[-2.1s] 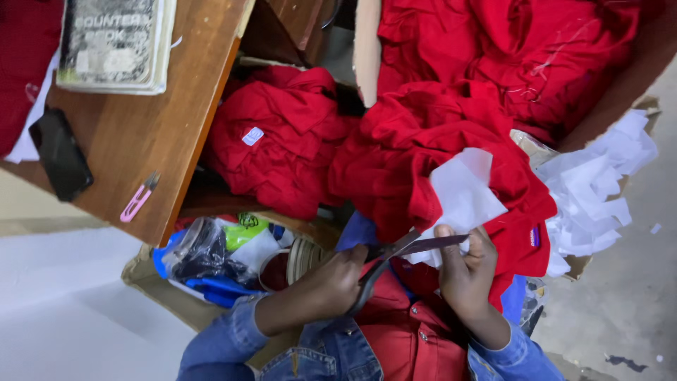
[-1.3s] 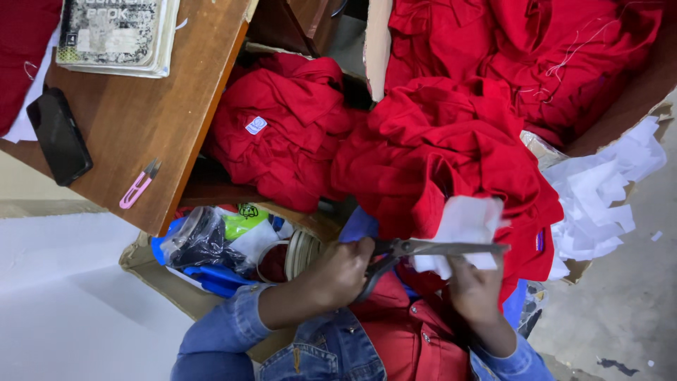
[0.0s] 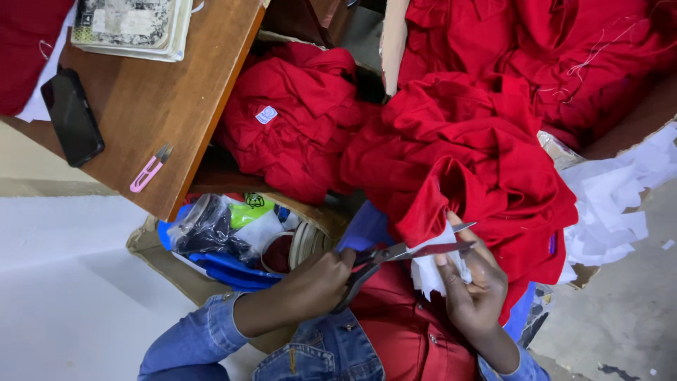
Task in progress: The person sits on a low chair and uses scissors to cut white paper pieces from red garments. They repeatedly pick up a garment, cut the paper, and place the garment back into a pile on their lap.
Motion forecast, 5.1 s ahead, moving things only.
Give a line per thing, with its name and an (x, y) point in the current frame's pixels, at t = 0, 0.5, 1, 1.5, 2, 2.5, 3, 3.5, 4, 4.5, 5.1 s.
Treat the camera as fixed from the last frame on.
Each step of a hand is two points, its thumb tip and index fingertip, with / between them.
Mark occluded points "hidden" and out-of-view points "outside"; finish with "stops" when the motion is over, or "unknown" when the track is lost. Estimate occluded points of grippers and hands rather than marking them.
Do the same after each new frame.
large black-handled scissors: (389, 254) (417, 223) (553, 170) (287, 54) (312, 92) (427, 221) (429, 216) (425, 230) (404, 145) (418, 215) (475, 184)
red polo shirt: (453, 159) (454, 156) (451, 150) (291, 83) (293, 113) (295, 119) stops
white backing paper piece: (438, 265) (418, 267) (511, 289) (501, 265) (651, 262) (625, 218) hidden hidden hidden hidden hidden
white backing paper piece: hidden hidden hidden hidden hidden hidden hidden (408, 277) (431, 238) (478, 222) (421, 246)
left hand: (351, 280)/(347, 271) (399, 256)/(419, 224) (501, 173)/(519, 152) (256, 85)/(242, 69) (314, 105)/(305, 104) (434, 257)/(420, 246) (464, 288)/(435, 217) (411, 273)/(420, 251) (429, 193)/(422, 184) (453, 250)/(435, 227) (439, 207)/(436, 205)
right hand: (442, 254)/(443, 229) (420, 256)/(415, 240) (523, 279)/(522, 275) (515, 252)/(508, 242) (659, 254)/(660, 250) (605, 221)/(579, 228) (464, 218)/(450, 212) (438, 212)/(436, 213) (442, 253)/(461, 224) (473, 247)/(477, 235) (456, 266)/(452, 248)

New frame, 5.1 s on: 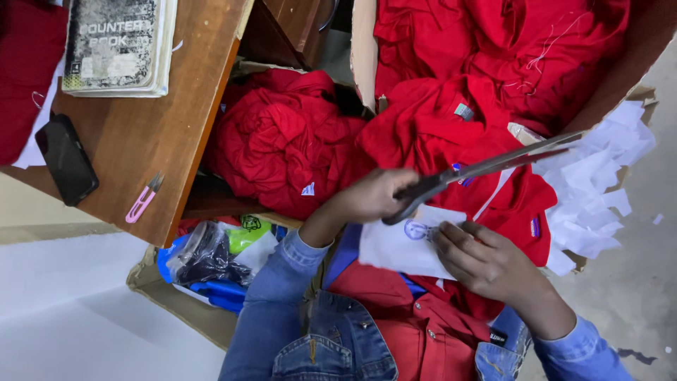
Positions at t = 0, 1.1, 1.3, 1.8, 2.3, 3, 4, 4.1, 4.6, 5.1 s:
large black-handled scissors: (450, 177) (417, 166) (403, 257) (412, 241) (413, 240) (412, 233) (405, 247) (405, 248) (405, 251) (404, 259)
red polo shirt: (439, 153) (427, 149) (430, 163) (422, 154) (412, 156) (420, 154) (428, 151) stops
white backing paper piece: (407, 241) (502, 163) (510, 162) (493, 170) (479, 185) (467, 211) (468, 228) (467, 229) (458, 257) (469, 235)
left hand: (420, 203)/(417, 201) (421, 203)/(413, 207) (374, 287)/(372, 280) (395, 277)/(385, 267) (395, 272)/(388, 265) (387, 264)/(381, 250) (374, 277)/(373, 267) (371, 278)/(369, 269) (355, 263)/(359, 250) (376, 285)/(371, 272)
right hand: (441, 255)/(435, 238) (469, 200)/(455, 201) (481, 189)/(469, 183) (457, 211)/(460, 240) (441, 228)/(454, 256) (456, 240)/(454, 225) (484, 242)/(484, 212) (483, 244)/(484, 215) (476, 256)/(480, 226) (481, 229)/(497, 264)

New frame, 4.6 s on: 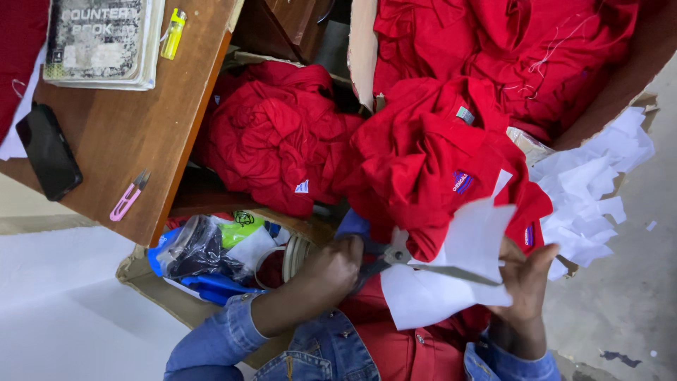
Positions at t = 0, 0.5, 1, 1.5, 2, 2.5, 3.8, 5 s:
large black-handled scissors: (399, 257) (397, 266) (407, 269) (405, 263) (408, 263) (404, 258) (390, 270) (306, 90)
red polo shirt: (428, 159) (428, 157) (429, 157) (428, 160) (430, 158) (429, 160) (428, 162) (330, 110)
white backing paper piece: (453, 265) (465, 248) (465, 250) (464, 259) (453, 267) (447, 278) (458, 277) (497, 268)
left hand: (347, 268)/(352, 255) (367, 292)/(363, 278) (379, 299)/(370, 285) (372, 286)/(370, 275) (376, 288)/(373, 276) (367, 284)/(363, 272) (347, 297)/(353, 287) (293, 104)/(281, 98)
right hand: (470, 265)/(476, 234) (477, 242)/(492, 278) (474, 257)/(468, 267) (472, 255)/(495, 291) (458, 268)/(459, 250) (449, 273)/(444, 265) (455, 261)/(447, 252) (520, 260)/(515, 263)

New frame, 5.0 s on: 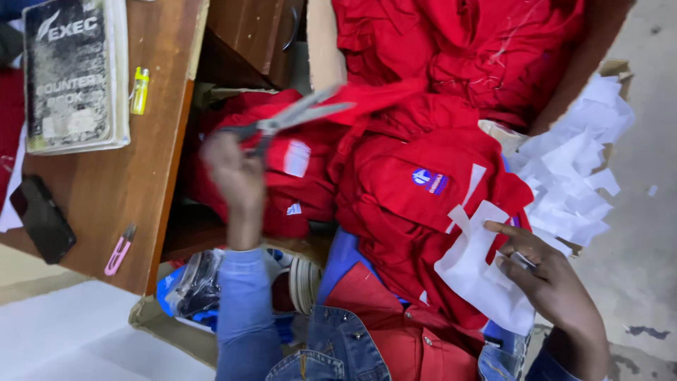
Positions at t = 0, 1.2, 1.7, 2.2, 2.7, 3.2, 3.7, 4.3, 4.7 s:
large black-handled scissors: (271, 126) (214, 162) (307, 152) (299, 159) (289, 168) (426, 170) (387, 206) (357, 185) (384, 192)
red polo shirt: (301, 138) (279, 155) (265, 155) (268, 163) (265, 170) stops
white backing paper piece: (481, 270) (492, 266) (580, 185) (589, 233) hidden hidden hidden hidden hidden
red polo shirt: (423, 196) (423, 196) (423, 196) (423, 196) (423, 196) (435, 196) (444, 209) (442, 189) (427, 188)
white backing paper piece: hidden hidden hidden hidden hidden hidden (403, 229) (399, 237) (412, 250)
left hand: (261, 141)/(248, 138) (232, 172)/(213, 167) (321, 155)/(310, 148) (223, 126)/(224, 130) (309, 190)/(300, 190) (447, 219)/(430, 191) (395, 223)/(381, 224) (384, 243)/(380, 219) (398, 227)/(388, 213)
right hand: (501, 259)/(498, 263) (506, 224)/(512, 235) (589, 202)/(589, 186) (592, 241)/(595, 244) (562, 174)/(601, 178) (445, 210)/(453, 202) (401, 263)/(402, 227) (435, 233)/(432, 216) (430, 252)/(426, 241)

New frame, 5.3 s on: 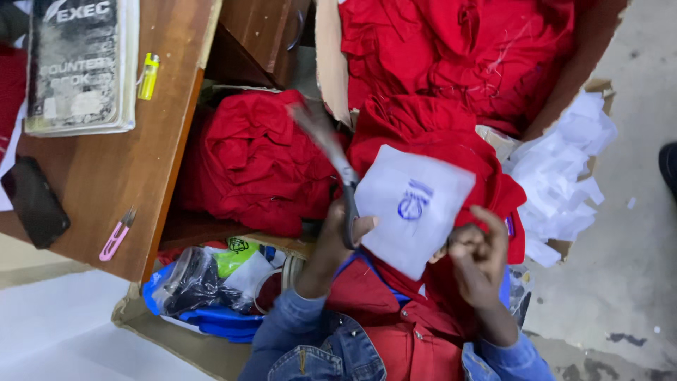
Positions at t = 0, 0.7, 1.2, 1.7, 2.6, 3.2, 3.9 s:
large black-handled scissors: (343, 169) (320, 148) (411, 142) (354, 163) (373, 277) (403, 244) (408, 231)
red polo shirt: (434, 153) (415, 195) (428, 177) (430, 180) (415, 177) (412, 181) (407, 174)
white backing paper piece: (410, 206) (434, 171) (412, 220) (429, 195) (463, 177) (469, 183) (453, 197)
left hand: (382, 222)/(377, 201) (352, 192)/(346, 192) (422, 184)/(394, 164) (391, 200)/(392, 194) (349, 311)/(345, 307) (387, 287)/(376, 279) (399, 266)/(388, 264)
right hand: (452, 243)/(472, 215) (456, 192)/(462, 207) (410, 236)/(413, 246) (428, 232)/(422, 250) (452, 200)/(441, 203) (439, 216)/(430, 232) (427, 234)/(426, 246)

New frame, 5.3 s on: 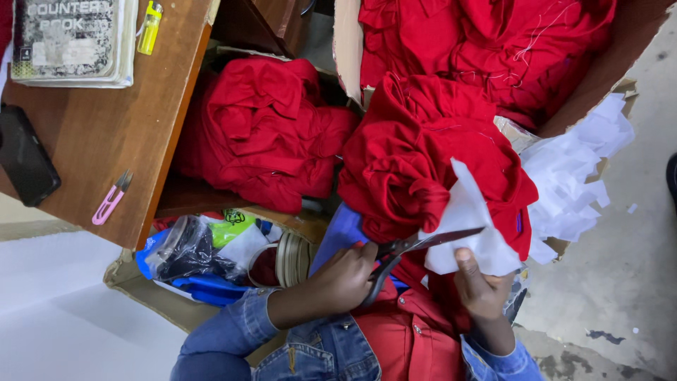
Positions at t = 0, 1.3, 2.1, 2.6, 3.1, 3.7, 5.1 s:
large black-handled scissors: (405, 246) (395, 255) (384, 249) (375, 264) (386, 260) (449, 134) (288, 128)
red polo shirt: (423, 164) (430, 162) (433, 162) (436, 163) (439, 167) (430, 164) (275, 134)
white backing paper piece: (471, 228) (466, 242) (455, 275) (468, 276) (449, 283) (450, 282) (572, 204)
left hand: (376, 278)/(371, 267) (371, 277)/(364, 267) (335, 242)/(339, 240) (341, 278)/(337, 266) (349, 277)/(351, 264) (424, 169)/(413, 134) (290, 147)/(285, 152)
right hand: (463, 251)/(472, 230) (464, 241)/(464, 249) (485, 251)/(444, 247) (455, 261)/(460, 258) (440, 268)/(433, 267) (430, 271)/(432, 276) (580, 187)/(577, 194)

